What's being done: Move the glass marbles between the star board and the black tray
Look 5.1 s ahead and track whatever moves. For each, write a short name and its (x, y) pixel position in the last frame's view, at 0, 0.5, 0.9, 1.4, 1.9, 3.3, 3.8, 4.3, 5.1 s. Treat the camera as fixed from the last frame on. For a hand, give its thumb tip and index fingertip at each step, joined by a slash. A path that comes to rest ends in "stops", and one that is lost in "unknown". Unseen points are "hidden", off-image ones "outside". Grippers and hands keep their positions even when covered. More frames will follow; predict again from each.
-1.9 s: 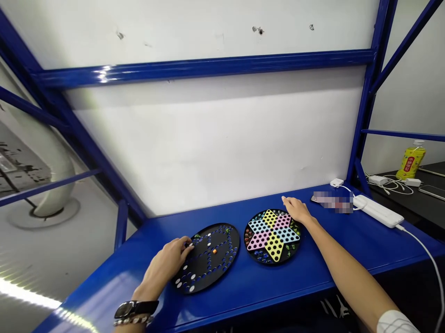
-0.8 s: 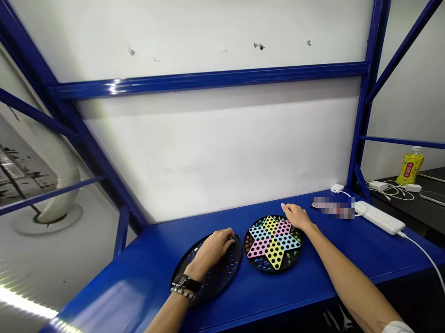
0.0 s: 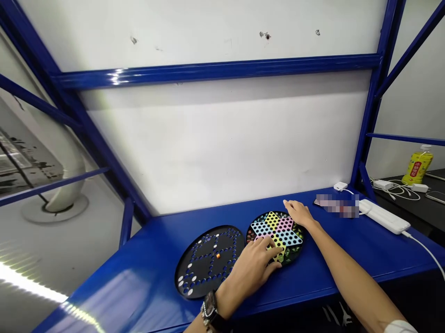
round black tray with printed underside: (210, 262) (210, 262) (210, 262) (210, 262) (211, 259) (275, 238) (275, 237) (276, 238) (242, 228)
left hand: (283, 264)/(285, 253) (292, 260)/(297, 253) (220, 254)/(220, 256) (297, 256)/(294, 258) (231, 285)/(224, 286) (259, 224)/(260, 217) (268, 230)/(265, 215) (261, 226)/(257, 218) (218, 202)/(230, 208)
right hand: (284, 200)/(288, 213) (284, 200)/(288, 213) (283, 201)/(289, 214) (284, 201)/(288, 214) (282, 202)/(288, 215) (282, 217)/(279, 212) (277, 224)/(276, 212) (279, 223)/(280, 212) (305, 189)/(293, 203)

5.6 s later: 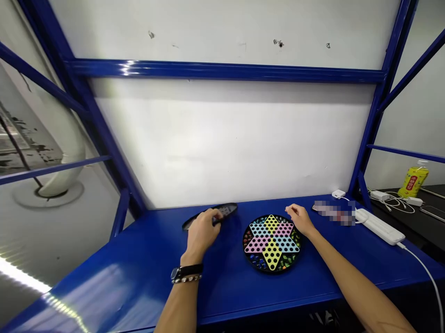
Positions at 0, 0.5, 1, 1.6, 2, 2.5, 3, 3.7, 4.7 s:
round black tray with printed underside: (210, 217) (218, 226) stops
left hand: (217, 225)/(221, 219) (249, 234)/(251, 231) (253, 237)/(252, 240) (255, 233)/(249, 244) (244, 215)/(242, 227) (246, 225)/(246, 229) (256, 232)/(249, 247) (235, 226)/(234, 230) (267, 265)/(264, 262)
right hand: (286, 206)/(287, 215) (282, 213)/(283, 220) (281, 215)/(283, 222) (280, 216)/(285, 223) stops

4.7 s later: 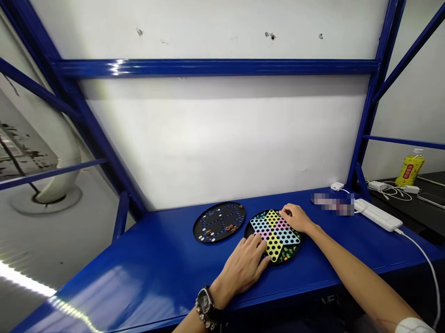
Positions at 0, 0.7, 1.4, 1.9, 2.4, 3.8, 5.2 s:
left hand: (270, 257)/(267, 253) (268, 252)/(263, 262) (260, 249)/(261, 249) (267, 260)/(266, 262) (268, 266)/(268, 267) (270, 274)/(268, 273) (256, 261)/(258, 265)

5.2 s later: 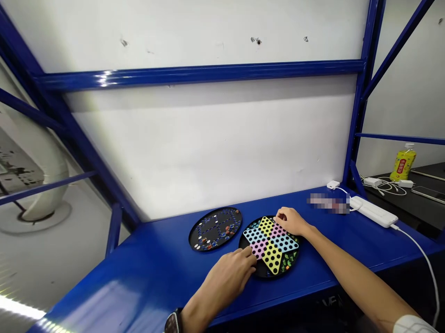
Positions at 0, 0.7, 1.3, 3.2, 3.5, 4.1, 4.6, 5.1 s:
left hand: (253, 268)/(256, 272) (263, 276)/(262, 277) (269, 271)/(267, 275) unknown

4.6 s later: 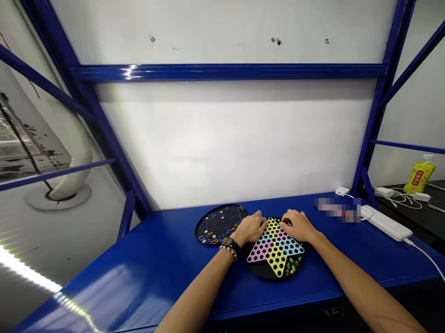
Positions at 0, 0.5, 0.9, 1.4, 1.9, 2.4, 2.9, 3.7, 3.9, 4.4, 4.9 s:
left hand: (268, 221)/(264, 228) (266, 214)/(259, 227) (243, 206)/(238, 221) (251, 219)/(254, 220) (249, 213)/(251, 215) (262, 224)/(261, 229) (260, 223)/(256, 229) (243, 210)/(241, 218) (244, 210)/(242, 215) (245, 209)/(246, 216) (246, 208)/(247, 218)
right hand: (281, 222)/(283, 226) (281, 222)/(283, 226) (281, 223)/(283, 227) (281, 222)/(282, 226) (282, 222)/(283, 226) (281, 223)/(282, 225) (286, 224)/(279, 223) (283, 221)/(277, 219) (279, 224)/(275, 222) (273, 220)/(277, 223) (276, 218)/(282, 228)

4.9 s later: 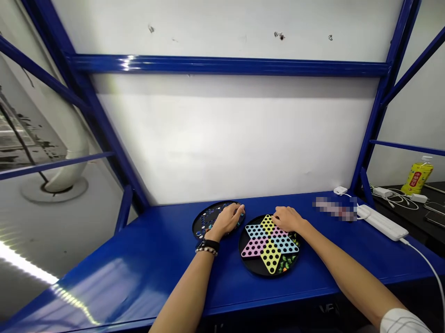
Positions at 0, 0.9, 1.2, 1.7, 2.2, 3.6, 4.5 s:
left hand: (244, 205)/(244, 215) (243, 204)/(244, 215) (243, 204)/(244, 215) (249, 206)/(249, 215) (284, 219)/(281, 222) (230, 188)/(231, 192) (280, 289)/(295, 237)
right hand: (274, 215)/(279, 225) (273, 215)/(280, 224) (276, 210)/(285, 220) (287, 196)/(292, 206) (295, 197)/(290, 203) (230, 202)/(237, 210) (275, 220)/(278, 218)

